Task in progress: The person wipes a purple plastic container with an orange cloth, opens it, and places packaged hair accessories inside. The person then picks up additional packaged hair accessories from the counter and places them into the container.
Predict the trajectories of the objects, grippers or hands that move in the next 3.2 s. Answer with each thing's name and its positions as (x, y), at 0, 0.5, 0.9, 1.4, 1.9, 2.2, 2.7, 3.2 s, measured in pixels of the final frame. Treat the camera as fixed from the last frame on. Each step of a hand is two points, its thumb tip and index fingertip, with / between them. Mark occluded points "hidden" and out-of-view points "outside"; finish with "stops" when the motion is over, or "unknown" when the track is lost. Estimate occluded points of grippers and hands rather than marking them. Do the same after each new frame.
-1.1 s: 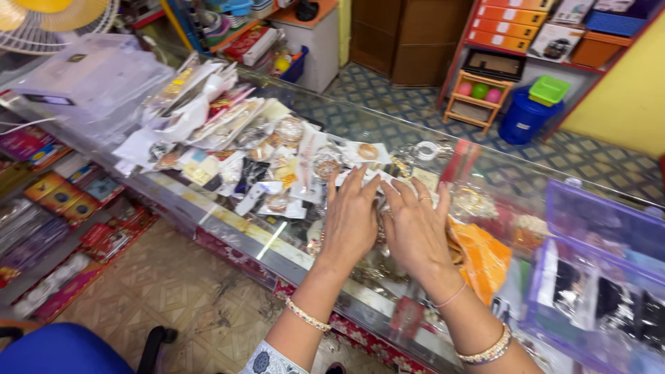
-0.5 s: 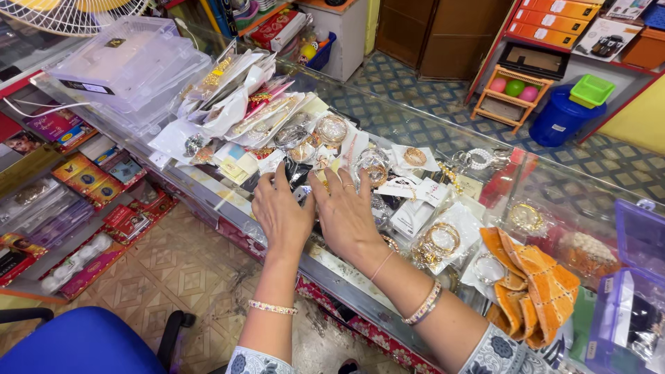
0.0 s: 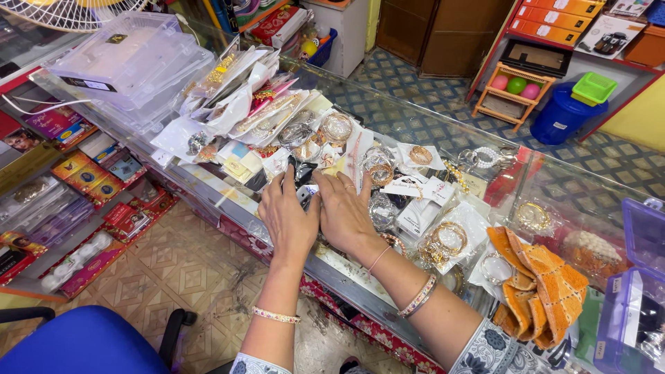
clear packet with silver chain on black cushion: (303, 175) (303, 171) (357, 168) (496, 191) (595, 234) (593, 238) (632, 271) (624, 247)
left hand: (318, 197)/(288, 166) (312, 183)/(288, 160) (333, 164)/(336, 155) (474, 188)/(474, 175) (573, 222)/(573, 201) (586, 232)/(583, 199) (607, 253)/(591, 227) (601, 250)/(567, 199)
right hand: (324, 201)/(318, 173) (325, 204)/(312, 169) (373, 229)/(353, 199) (537, 242)/(594, 200) (612, 253)/(629, 227) (611, 256)/(622, 245) outside outside

